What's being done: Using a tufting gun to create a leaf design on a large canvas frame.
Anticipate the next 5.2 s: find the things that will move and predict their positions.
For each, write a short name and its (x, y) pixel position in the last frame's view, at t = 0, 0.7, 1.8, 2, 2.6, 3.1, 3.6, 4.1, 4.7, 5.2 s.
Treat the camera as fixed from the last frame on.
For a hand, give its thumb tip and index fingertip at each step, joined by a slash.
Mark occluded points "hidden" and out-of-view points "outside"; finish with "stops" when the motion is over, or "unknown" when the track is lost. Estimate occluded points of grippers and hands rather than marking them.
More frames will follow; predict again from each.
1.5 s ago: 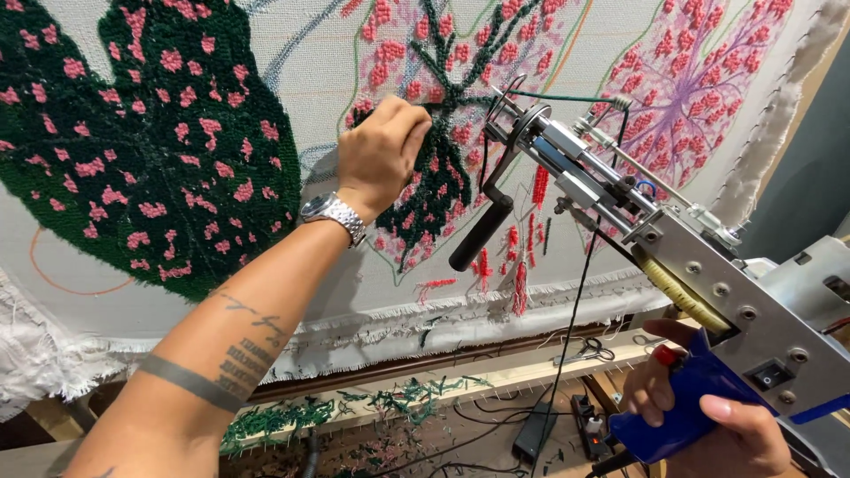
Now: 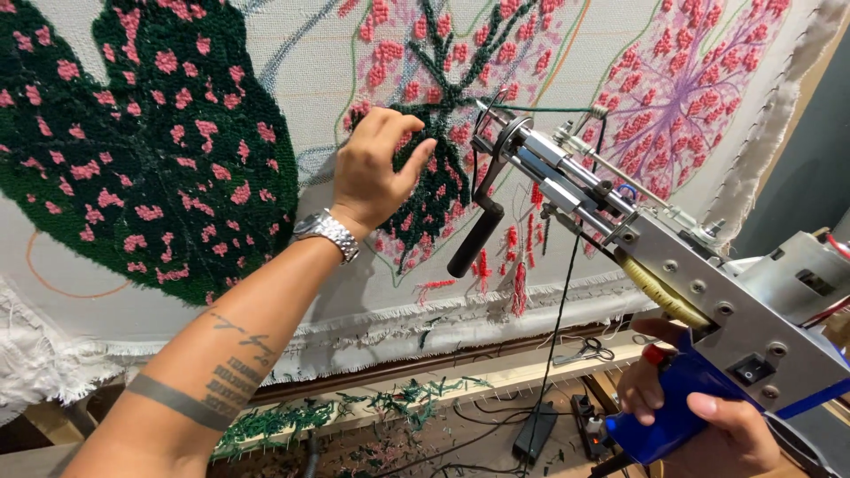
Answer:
silver and blue tufting gun: (680, 272) (680, 271) (672, 273) (669, 275) (672, 275) (603, 289) (535, 315) (537, 317) stops
dark green yarn strand: (566, 289) (566, 289) (566, 289) (566, 289) (566, 289) (566, 289) (374, 336) (366, 336) (359, 343) (359, 344)
left hand: (429, 140)/(416, 128) (427, 152)/(415, 120) (432, 206)/(409, 128) (432, 198)/(406, 119) (432, 212)/(391, 139) (436, 306)/(427, 273) (424, 306)/(426, 301) (425, 316)/(426, 327) (422, 317)/(431, 322) (423, 318)/(432, 321)
right hand: (702, 400)/(647, 334) (701, 401)/(643, 331) (696, 406)/(641, 341) (691, 406)/(637, 345) (694, 403)/(637, 337) (665, 409)/(614, 360) (603, 401)/(572, 348) (604, 397)/(576, 350) (620, 410)/(584, 356) (611, 405)/(588, 349)

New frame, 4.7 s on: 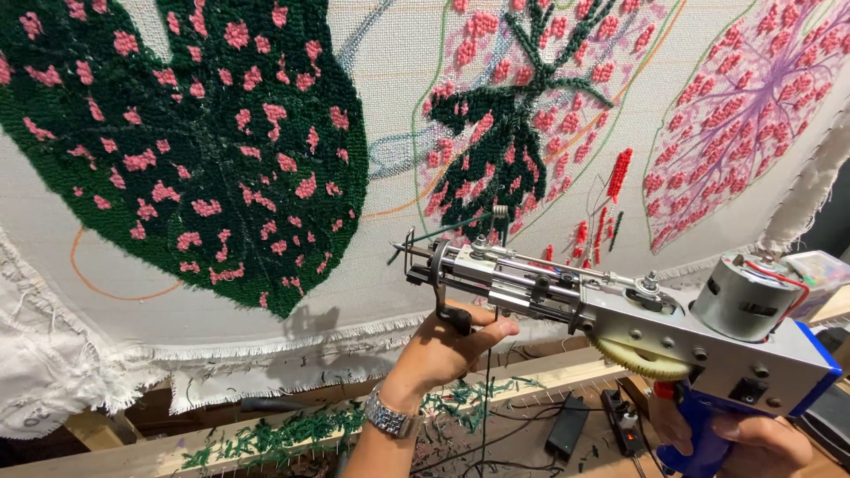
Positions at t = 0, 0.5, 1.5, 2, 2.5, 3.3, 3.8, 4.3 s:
silver and blue tufting gun: (647, 335) (652, 330) (503, 195) (449, 173) (511, 171) (716, 212) outside outside
dark green yarn strand: (487, 365) (488, 366) (507, 334) (483, 333) (416, 353) (565, 271) stops
left hand: (515, 325)/(517, 329) (517, 326)/(523, 328) (370, 282)/(402, 275) (320, 265)/(352, 261) (362, 255)/(395, 253) (507, 262)/(539, 264) (594, 273)/(590, 240) (599, 227)/(605, 241)
right hand: (733, 423)/(675, 361) (739, 423)/(690, 357) (638, 441)/(661, 461) outside outside outside/(754, 291) outside outside

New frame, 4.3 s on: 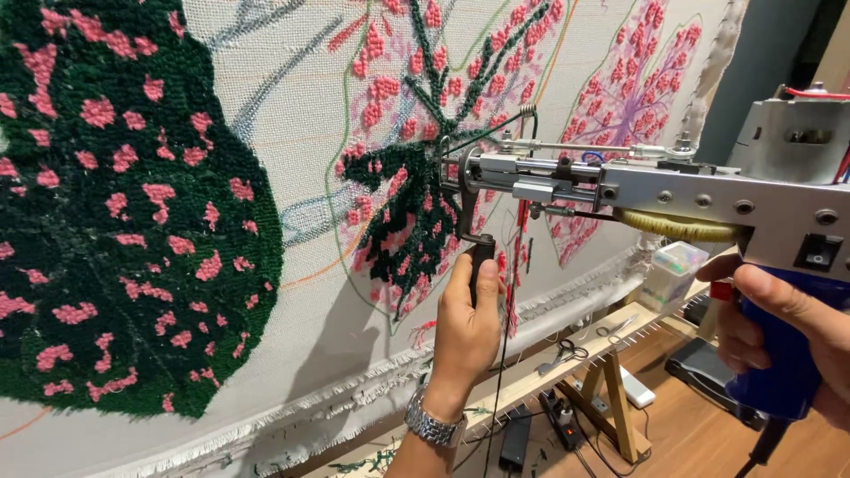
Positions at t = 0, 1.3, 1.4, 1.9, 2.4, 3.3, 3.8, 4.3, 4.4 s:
silver and blue tufting gun: (691, 206) (607, 198) (587, 203) (574, 209) (578, 197) (661, 209) (684, 216) (669, 212) (668, 208)
dark green yarn strand: (506, 339) (506, 339) (506, 339) (506, 339) (506, 339) (538, 314) (556, 318) (534, 320) (527, 322)
left hand: (491, 264)/(498, 273) (443, 245)/(448, 255) (432, 244)/(437, 244) (425, 243)/(425, 240) (425, 232)/(429, 234) (514, 251)/(520, 244) (532, 264)/(534, 256) (526, 256)/(528, 255) (522, 253)/(525, 253)
right hand: (746, 271)/(710, 291) (635, 270)/(623, 278) (612, 277)/(600, 282) (599, 278)/(588, 290) (603, 267)/(592, 280) (701, 288)/(667, 284) (729, 302)/(681, 300) (716, 295)/(667, 284) (715, 294)/(666, 284)

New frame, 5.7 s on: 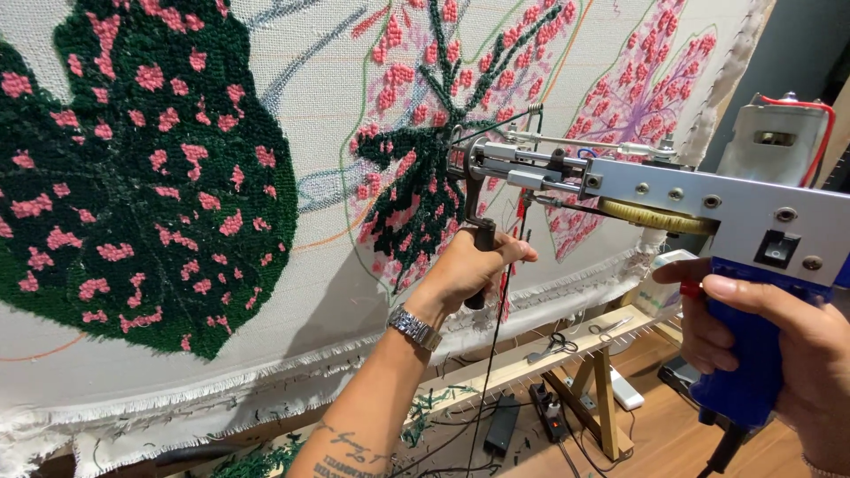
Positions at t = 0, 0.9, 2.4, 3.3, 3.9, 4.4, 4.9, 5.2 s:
silver and blue tufting gun: (671, 199) (602, 186) (691, 204) (632, 189) (575, 193) (570, 187) (604, 189) (656, 208)
dark green yarn strand: (505, 292) (479, 293) (511, 285) (489, 291) (477, 291) (476, 288) (493, 285) (522, 287)
left hand: (522, 245)/(529, 257) (506, 219)/(502, 233) (541, 224)/(546, 233) (520, 235)/(518, 240) (488, 213)/(485, 212) (484, 210)/(481, 203) (497, 211)/(497, 193) (519, 228)/(531, 223)
right hand: (715, 282)/(668, 280) (624, 265)/(597, 262) (728, 294)/(676, 274) (668, 269)/(633, 264) (582, 273)/(564, 265) (583, 275)/(562, 270) (629, 287)/(597, 260) (699, 312)/(657, 276)

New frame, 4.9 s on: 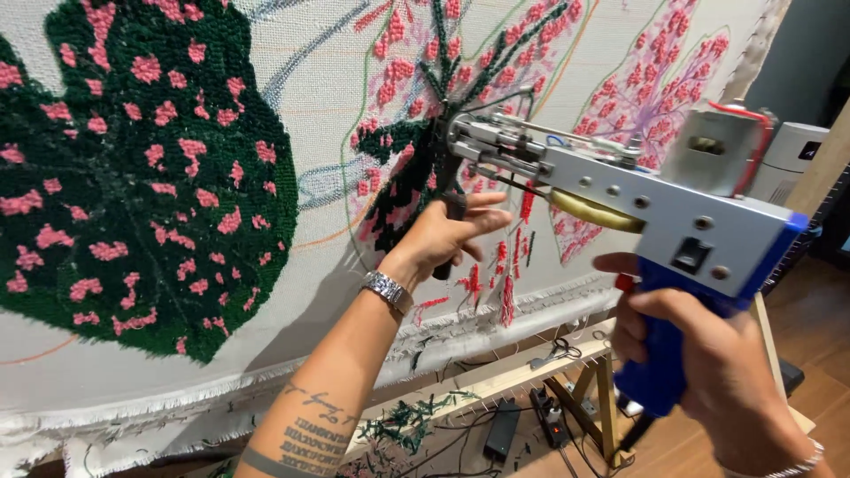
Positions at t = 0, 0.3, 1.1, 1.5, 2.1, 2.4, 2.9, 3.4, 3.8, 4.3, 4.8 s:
silver and blue tufting gun: (615, 197) (669, 216) (745, 238) (720, 249) (689, 269) (690, 270) (707, 255) (705, 257) (705, 253) (714, 255) (709, 264)
dark green yarn strand: (498, 292) (536, 297) (563, 303) (576, 314) (602, 315) outside stops
left hand: (503, 217)/(503, 199) (526, 235)/(538, 230) (582, 243)/(584, 247) (564, 261)/(573, 257) (567, 273)/(559, 271) (540, 235)/(508, 215) (468, 131)/(463, 124) (456, 91)/(446, 118) (478, 163)/(495, 118) (477, 140)/(469, 140) (480, 161)/(472, 148)
right hand: (642, 299)/(607, 270) (715, 326)/(669, 287) (785, 363)/(716, 311) (763, 370)/(700, 333) (736, 376)/(668, 327) (724, 362)/(653, 319) (743, 362)/(682, 312) (737, 360)/(684, 318) (735, 364)/(686, 316) (747, 363)/(689, 320) (752, 364)/(689, 325)

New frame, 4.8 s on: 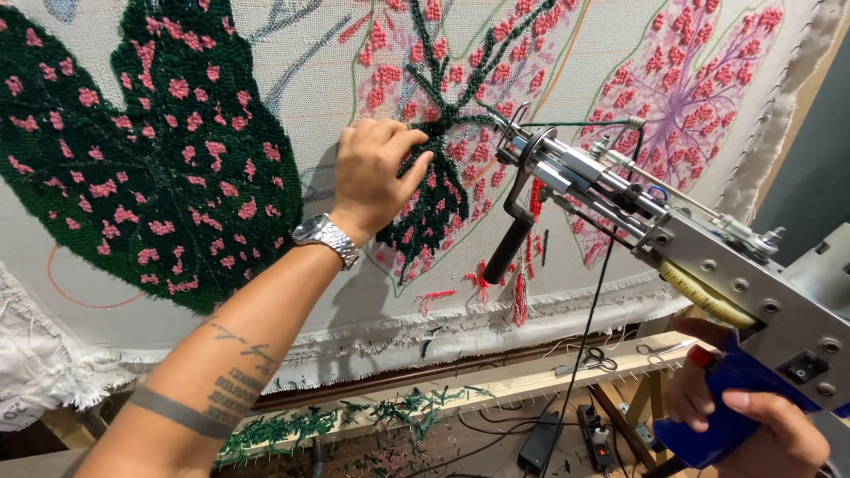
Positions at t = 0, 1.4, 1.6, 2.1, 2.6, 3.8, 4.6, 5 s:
silver and blue tufting gun: (715, 272) (696, 279) (669, 283) (580, 310) (549, 312) (567, 323) (570, 318) (549, 286)
dark green yarn strand: (596, 295) (596, 295) (596, 295) (596, 295) (351, 313) (364, 331) (358, 329) (335, 327)
left hand: (428, 154)/(421, 142) (432, 204)/(426, 229) (453, 263)/(445, 281) (441, 313)/(442, 282) (416, 311)/(426, 286) (433, 343)/(443, 321) (434, 312)/(446, 322) (409, 293)/(433, 294)
right hand: (741, 394)/(688, 341) (734, 398)/(683, 350) (705, 405)/(653, 350) (631, 396)/(585, 369) (587, 382)/(555, 353) (626, 401)/(593, 372) (628, 396)/(590, 372) (616, 352)/(604, 342)

